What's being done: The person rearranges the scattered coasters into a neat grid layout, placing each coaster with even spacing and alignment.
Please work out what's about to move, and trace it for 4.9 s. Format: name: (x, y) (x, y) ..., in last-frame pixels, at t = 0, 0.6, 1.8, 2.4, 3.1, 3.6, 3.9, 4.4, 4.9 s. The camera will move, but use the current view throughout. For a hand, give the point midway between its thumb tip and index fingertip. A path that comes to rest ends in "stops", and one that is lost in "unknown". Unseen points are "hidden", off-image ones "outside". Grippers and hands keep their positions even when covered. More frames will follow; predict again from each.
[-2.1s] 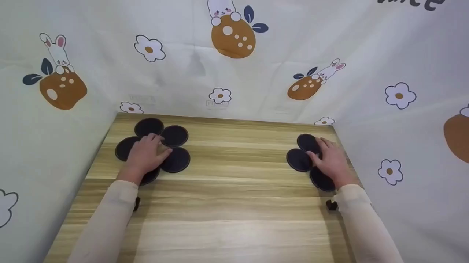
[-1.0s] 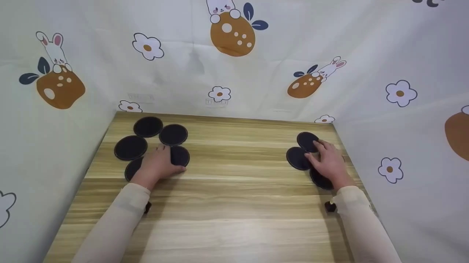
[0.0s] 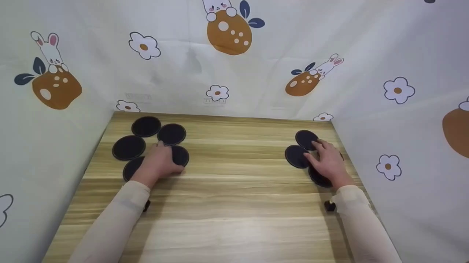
round black coaster: (175, 157) (184, 151) (203, 138) (210, 129) (213, 124) (212, 127) (210, 128) stops
left hand: (172, 162) (179, 154) (199, 141) (206, 133) (209, 128) (208, 131) stops

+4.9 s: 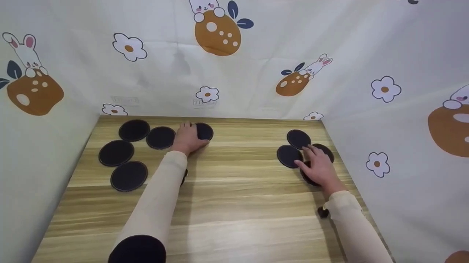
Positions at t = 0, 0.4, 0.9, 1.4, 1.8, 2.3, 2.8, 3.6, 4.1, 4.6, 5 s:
round black coaster: (160, 137) (160, 137) (160, 137) (162, 137) (163, 137) (163, 137) (163, 137) (164, 135) (168, 132) (178, 131) (191, 130)
left hand: (198, 135) (196, 135) (184, 136) (169, 136) (161, 137) (160, 139) (160, 139) (161, 138) (165, 135) (176, 133) (188, 132)

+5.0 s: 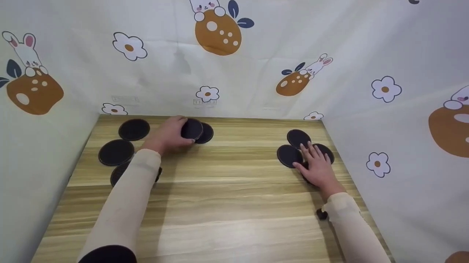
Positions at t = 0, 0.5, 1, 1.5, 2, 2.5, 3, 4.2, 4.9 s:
round black coaster: (191, 129) (206, 127) (216, 126) (224, 125) (227, 126) (226, 130) hidden (228, 132) (226, 133)
left hand: (188, 132) (203, 130) (213, 129) (222, 128) (224, 129) (225, 133) unknown

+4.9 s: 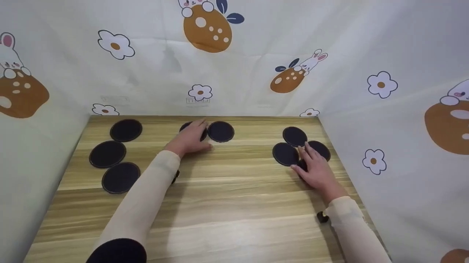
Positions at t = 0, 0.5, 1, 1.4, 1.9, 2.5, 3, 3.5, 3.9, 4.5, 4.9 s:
round black coaster: (286, 154) (286, 154) (286, 154) (286, 154) (286, 154) (286, 154) (286, 154) (284, 154) (284, 153) (279, 151) (272, 146)
left hand: (207, 136) (191, 142) (190, 146) (191, 148) (193, 152) stops
right hand: (293, 159) (291, 158) (291, 158) (291, 159) (288, 159) (287, 159) (283, 158) (280, 157) (280, 155) (275, 155) (268, 150)

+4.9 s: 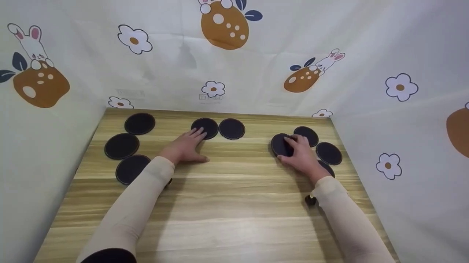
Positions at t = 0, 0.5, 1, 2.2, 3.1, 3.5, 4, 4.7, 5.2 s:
round black coaster: (283, 145) (275, 138) (266, 132) (259, 127) (257, 130) stops
right hand: (278, 149) (271, 142) (262, 136) (255, 131) (252, 134) (252, 134) (251, 134) (260, 136) (294, 146)

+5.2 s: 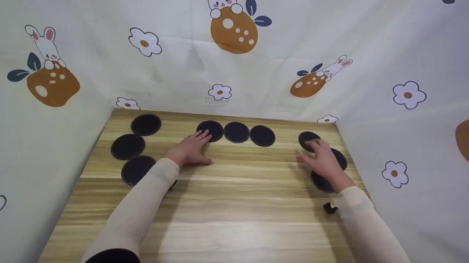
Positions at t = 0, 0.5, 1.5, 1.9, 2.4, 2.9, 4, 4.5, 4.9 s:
round black coaster: (325, 179) (325, 179) (325, 179) (324, 178) (324, 177) (322, 177) (308, 166) (292, 160) (282, 158)
right hand: (298, 151) (318, 166) (327, 176) (322, 181) (322, 181) (319, 180) (306, 168) (290, 164) (280, 161)

